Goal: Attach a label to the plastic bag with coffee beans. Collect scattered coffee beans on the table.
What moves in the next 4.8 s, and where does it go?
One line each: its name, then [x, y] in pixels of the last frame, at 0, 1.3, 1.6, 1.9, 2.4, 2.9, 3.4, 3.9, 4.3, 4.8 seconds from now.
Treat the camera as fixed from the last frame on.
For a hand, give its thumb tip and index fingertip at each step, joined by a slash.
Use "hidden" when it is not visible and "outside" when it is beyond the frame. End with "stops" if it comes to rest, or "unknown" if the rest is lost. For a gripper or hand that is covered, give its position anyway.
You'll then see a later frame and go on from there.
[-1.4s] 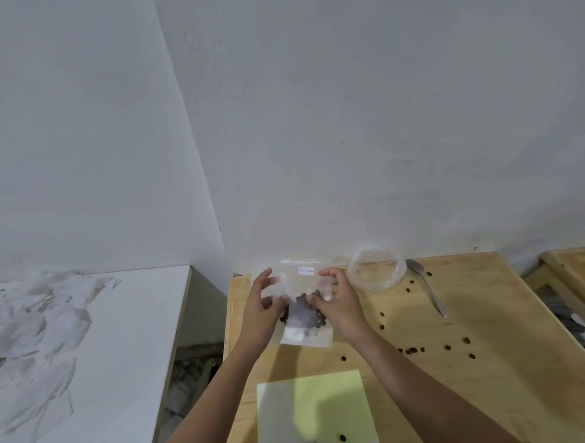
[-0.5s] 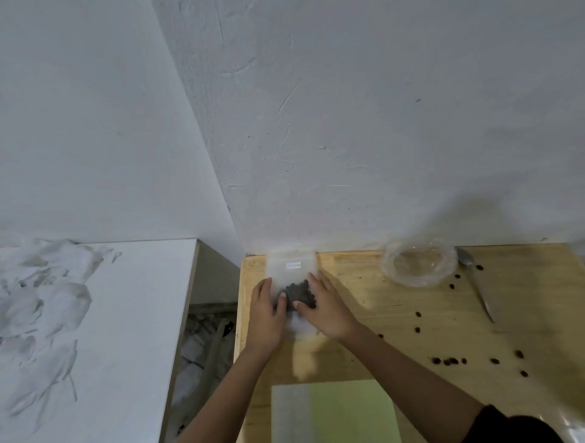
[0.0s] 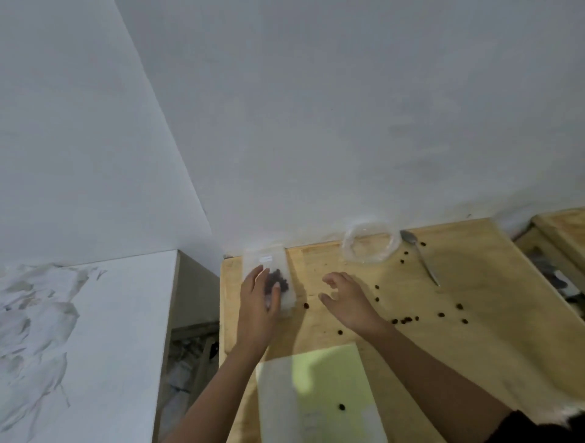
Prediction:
coffee bean: [342, 406] [367, 357] hidden hidden hidden hidden hidden hidden hidden hidden
left hand: [275, 284]/[268, 267] [317, 363]/[304, 337] stops
right hand: [319, 293]/[320, 279] [356, 341]/[358, 347] [339, 332]/[345, 329] [336, 333]/[342, 330] [316, 311]/[322, 311] [305, 303]/[308, 304] [346, 303]/[350, 301] [344, 306]/[349, 310] [372, 300]/[372, 304] [368, 321]/[374, 317]

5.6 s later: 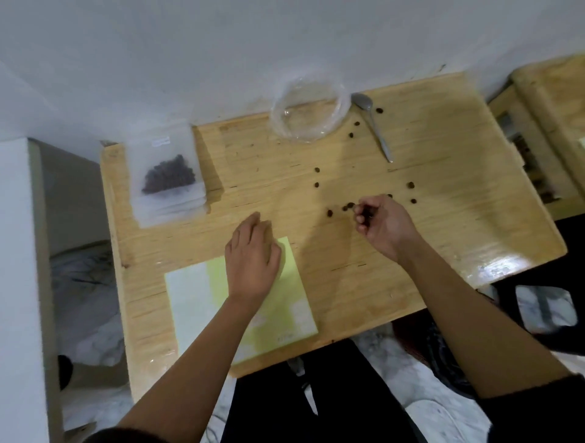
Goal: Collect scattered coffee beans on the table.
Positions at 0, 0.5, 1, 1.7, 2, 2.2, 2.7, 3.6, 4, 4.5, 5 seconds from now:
coffee bean: [411, 185] [411, 185] [411, 185] [411, 185] [411, 185] [411, 185] [411, 185] [446, 178] hidden hidden hidden
left hand: [274, 242]/[266, 224] [303, 215]/[284, 194] [302, 214]/[285, 194] [322, 211]/[302, 185] stops
right hand: [365, 204]/[364, 206] [325, 216]/[326, 207] [355, 194]/[359, 200] [389, 193]/[396, 189] [389, 194]/[393, 191] [392, 190]/[396, 190] [445, 175]/[444, 177] [435, 169]/[437, 172] [411, 195]/[417, 191] [410, 197]/[412, 197] [421, 181]/[423, 184]

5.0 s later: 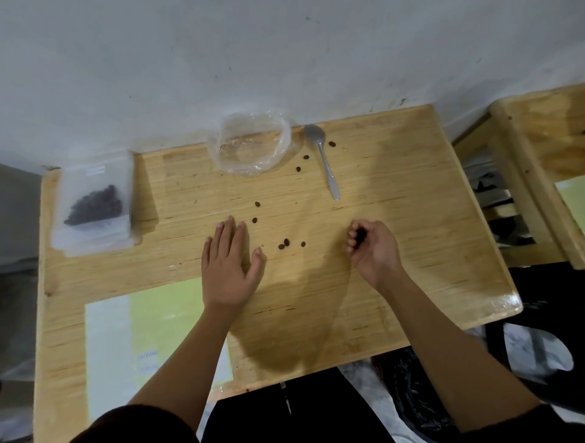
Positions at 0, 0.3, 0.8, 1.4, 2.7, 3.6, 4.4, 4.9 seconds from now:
coffee bean: [287, 242] [287, 242] [287, 242] [287, 242] [305, 226] hidden hidden hidden
left hand: [256, 250]/[240, 223] [257, 250]/[240, 223] [257, 249]/[240, 223] [256, 250]/[240, 224] [256, 250]/[240, 224] [256, 250]/[240, 225] [256, 249]/[240, 223] [264, 249]/[227, 220]
right hand: [359, 226]/[356, 230] [299, 239]/[314, 247] [300, 245]/[306, 244] [319, 216]/[324, 219] [294, 219]/[299, 224] [267, 250]/[272, 244] [271, 209]/[281, 225] [249, 224]/[251, 214]

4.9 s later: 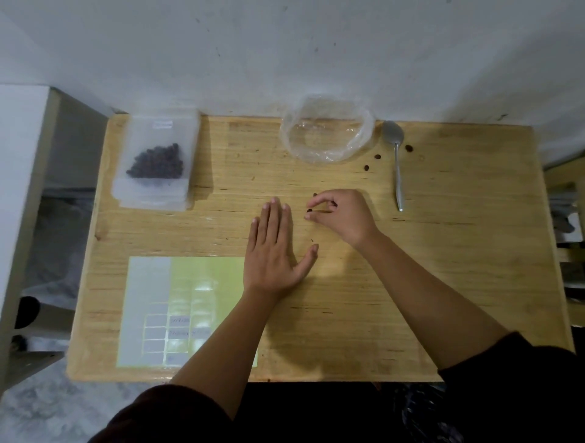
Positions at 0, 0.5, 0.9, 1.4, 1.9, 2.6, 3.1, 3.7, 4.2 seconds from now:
right hand: [304, 215]/[307, 205] [311, 203]/[312, 207] [343, 193]/[345, 202] [310, 195]/[316, 187] [312, 193]/[313, 195] [332, 198]/[338, 192] [322, 199]/[328, 195] [341, 183]/[350, 209] [316, 195]/[322, 185]

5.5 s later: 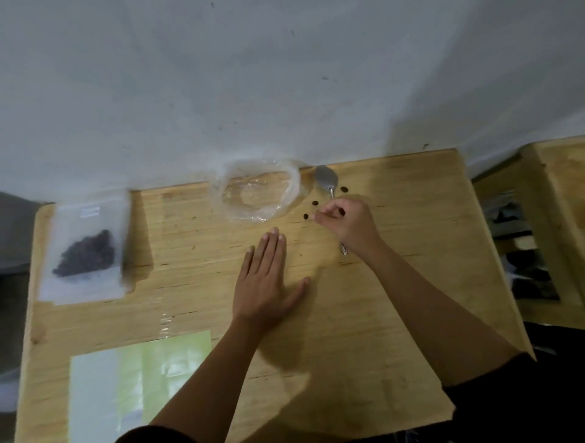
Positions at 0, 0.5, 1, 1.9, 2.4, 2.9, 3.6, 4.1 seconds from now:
right hand: [310, 214]/[321, 219] [297, 218]/[307, 212] [302, 218]/[309, 228] [321, 207]/[327, 226] [311, 200]/[315, 195] [313, 196]/[313, 197] [335, 239]/[333, 243] [361, 197]/[367, 221]

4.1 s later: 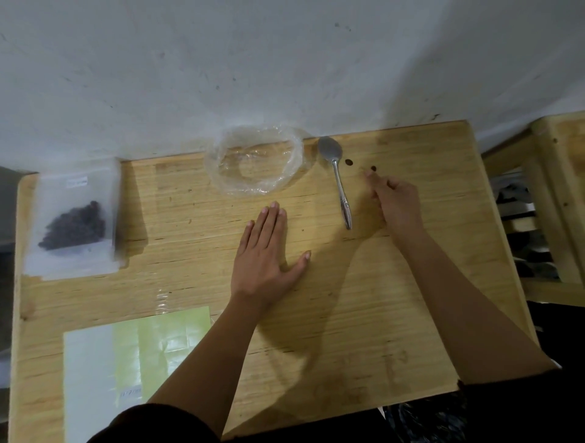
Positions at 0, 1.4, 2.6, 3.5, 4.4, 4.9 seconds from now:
clear plastic bag with rolled rim: [255, 161] [255, 161] [255, 161] [255, 161] [263, 175] [449, 170]
coffee bean: [348, 162] [390, 184] hidden hidden hidden hidden
left hand: [307, 250]/[279, 205] [307, 251]/[280, 207] [309, 250]/[280, 205] [301, 248]/[285, 216] [212, 162]/[212, 143] [418, 120]/[426, 106]
right hand: [368, 170]/[373, 194] [385, 183]/[382, 188] [361, 148]/[365, 144] [367, 202]/[364, 204] [386, 254]/[383, 260] outside

